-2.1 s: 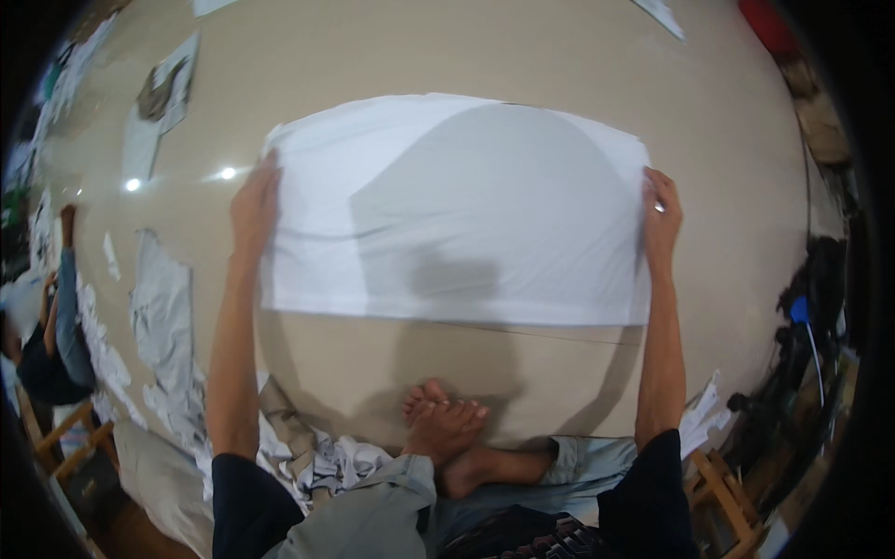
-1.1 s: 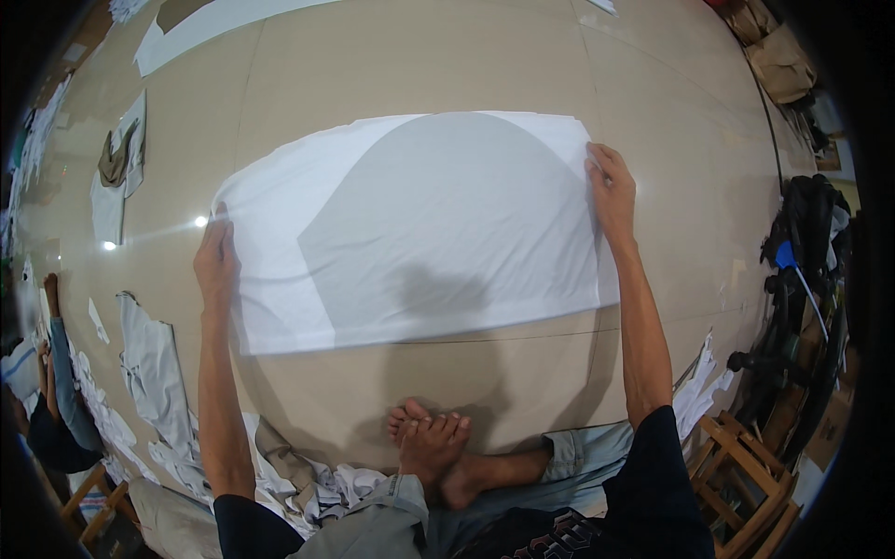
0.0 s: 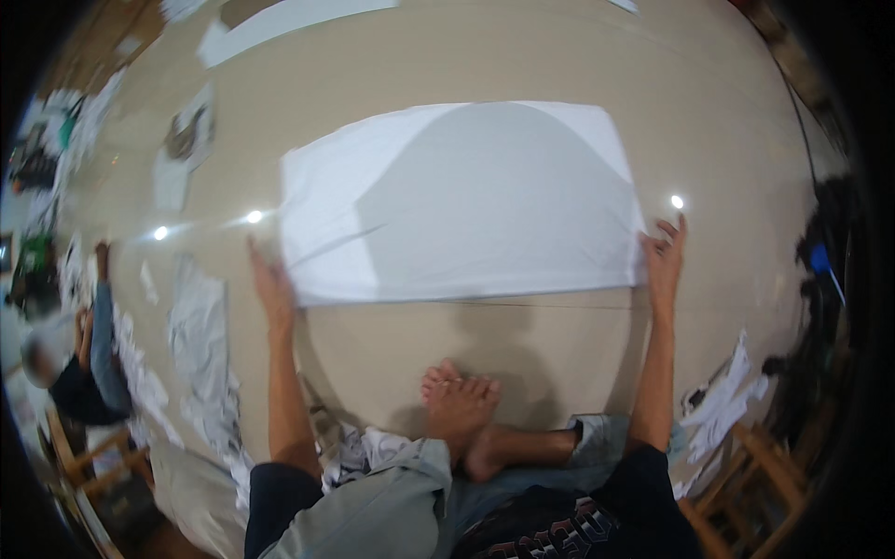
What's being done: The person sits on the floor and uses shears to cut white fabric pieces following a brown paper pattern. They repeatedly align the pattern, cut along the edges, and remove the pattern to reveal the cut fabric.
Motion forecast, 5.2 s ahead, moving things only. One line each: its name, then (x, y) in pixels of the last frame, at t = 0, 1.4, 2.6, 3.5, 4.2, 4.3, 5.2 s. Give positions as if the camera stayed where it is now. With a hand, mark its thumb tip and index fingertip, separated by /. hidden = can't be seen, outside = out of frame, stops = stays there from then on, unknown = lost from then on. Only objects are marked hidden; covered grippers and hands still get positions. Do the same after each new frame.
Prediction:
white fabric with sleeve-shaped pattern: (461, 204) (442, 231) stops
shears with white handles: hidden (709, 378) (705, 387) (677, 404) (606, 385) (602, 382) (598, 379)
left hand: (276, 263)/(250, 238) (440, 206)/(421, 167) (472, 231)/(450, 188) (511, 252)/(493, 208) (525, 279)/(511, 233) (525, 279)/(510, 233) unknown
right hand: (642, 235)/(678, 214) (552, 252)/(584, 212) (697, 385)/(708, 380) (664, 394)/(681, 364) (587, 372)/(591, 337) (582, 369)/(587, 335) (575, 365)/(580, 336)

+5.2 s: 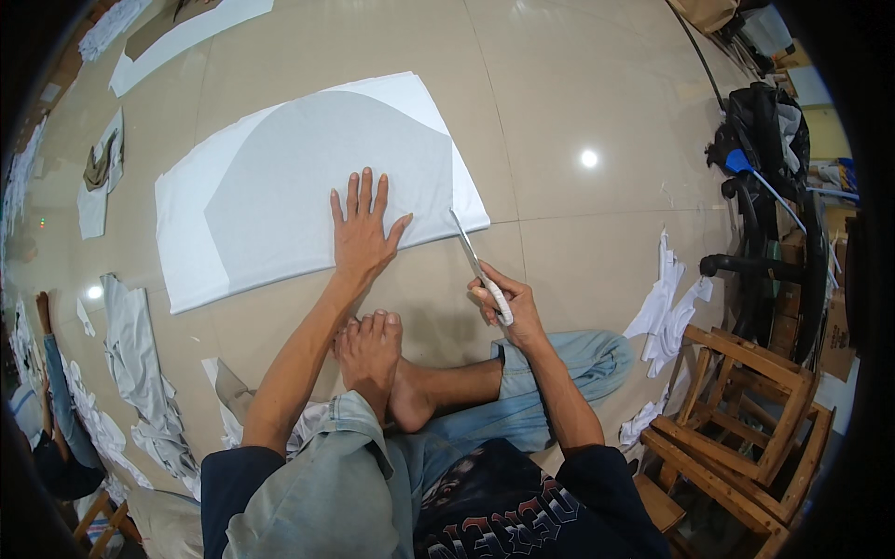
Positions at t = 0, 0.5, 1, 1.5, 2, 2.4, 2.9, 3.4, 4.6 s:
shears with white handles: (484, 275) (482, 279) (476, 283) (455, 279) (453, 280) (452, 267) (450, 258) (448, 240) (446, 204)
right hand: (477, 291)/(478, 264) (474, 293)/(476, 265) (467, 293)/(472, 267) (446, 286)/(458, 264) (442, 287)/(457, 263) (444, 274)/(457, 254) (440, 266)/(454, 245) (440, 250)/(455, 230) (439, 214)/(456, 198)

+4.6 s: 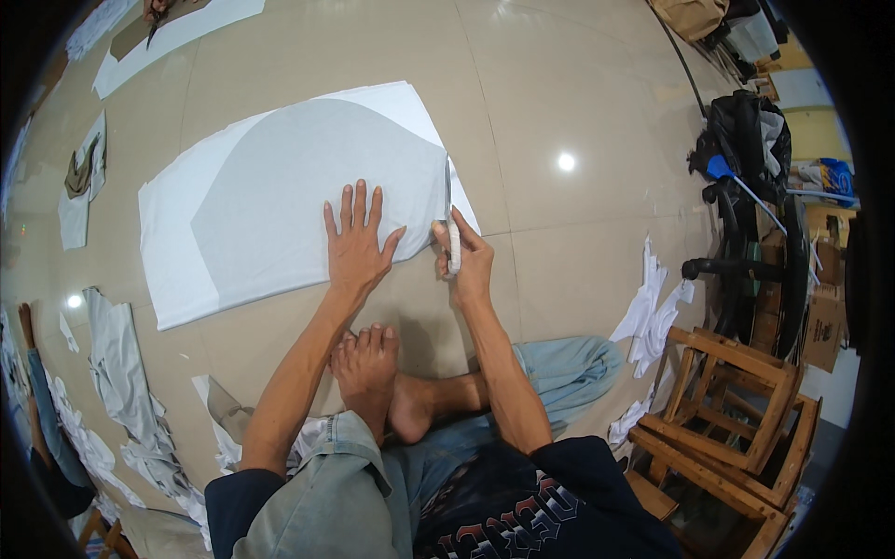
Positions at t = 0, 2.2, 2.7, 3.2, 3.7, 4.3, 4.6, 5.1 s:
shears with white handles: (450, 221) (491, 174) (488, 176) (475, 173) (461, 163) (452, 153) (452, 153) (441, 144)
right hand: (434, 227)/(449, 210) (501, 195)/(486, 173) (496, 197)/(485, 174) (484, 192)/(471, 168) (466, 183)/(458, 162) (455, 171)/(447, 151) (457, 172)/(448, 152) (443, 160)/(436, 143)

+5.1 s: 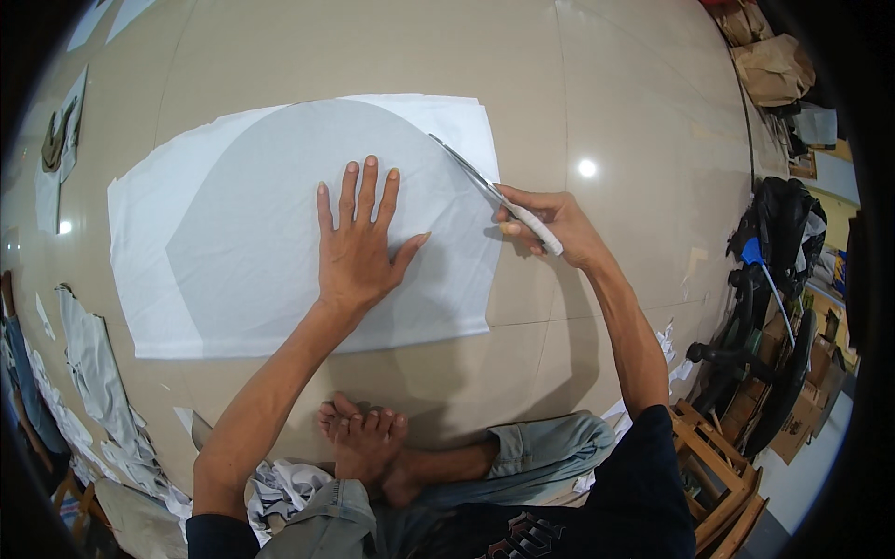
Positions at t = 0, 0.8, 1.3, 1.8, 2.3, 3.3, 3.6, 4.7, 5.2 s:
white fabric with sleeve-shaped pattern: (308, 226) (308, 226) (308, 226) (308, 226) (308, 226) (308, 226) (308, 226) (308, 226) (277, 223)
shears with white handles: (502, 198) (484, 173) (475, 164) (464, 151) (452, 137) (431, 116) (431, 115) (510, 366) (382, 275)
right hand: (502, 227)/(494, 191) (482, 203)/(477, 167) (475, 194)/(469, 160) (467, 184)/(460, 147) (458, 170)/(452, 135) (440, 149)/(429, 113) (441, 149)/(427, 113) (492, 379)/(528, 350) (395, 306)/(404, 260)

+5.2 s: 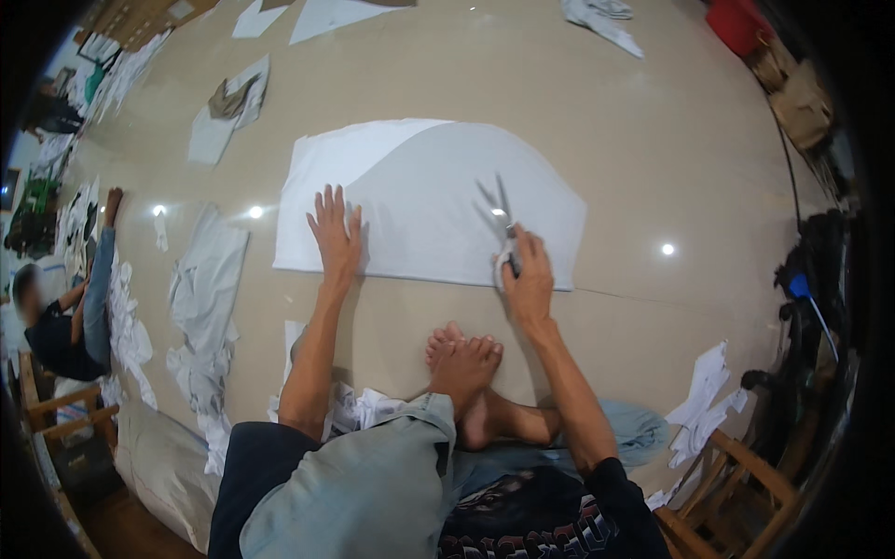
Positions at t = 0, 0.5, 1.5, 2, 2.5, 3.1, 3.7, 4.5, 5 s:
white fabric with sleeve-shaped pattern: (427, 204) (510, 197) (549, 188) stops
shears with white handles: (505, 235) (633, 158) (542, 314) (542, 317) (542, 317) (554, 303) (554, 297) (555, 288) (553, 275)
left hand: (359, 211)/(341, 187) (416, 199)/(407, 169) (496, 236)/(481, 193) (501, 249)/(479, 199) unknown
right hand: (509, 262)/(521, 224) (622, 175)/(638, 157) (538, 325)/(544, 302) (534, 328)/(542, 305) (531, 328)/(542, 305) (551, 316)/(553, 293) (551, 312)/(553, 289) (551, 302)/(552, 282) (549, 289)/(549, 268)

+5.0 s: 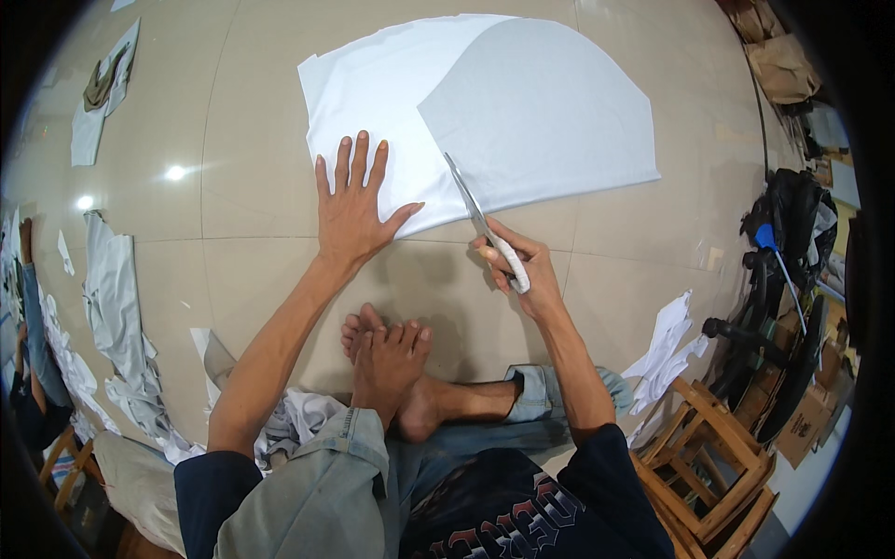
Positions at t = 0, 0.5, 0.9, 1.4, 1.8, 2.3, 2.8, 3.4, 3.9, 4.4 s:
shears with white handles: (488, 231) (482, 214) (477, 208) (468, 188) (460, 175) (506, 282) (542, 328) (552, 325) (560, 323) (571, 327)
right hand: (484, 251)/(483, 220) (478, 233)/(477, 205) (472, 228)/(474, 200) (460, 207)/(465, 181) (452, 190)/(457, 167) (502, 301)/(504, 263) (544, 341)/(547, 307) (562, 341)/(555, 303) (569, 341)/(566, 308) (581, 340)/(582, 317)

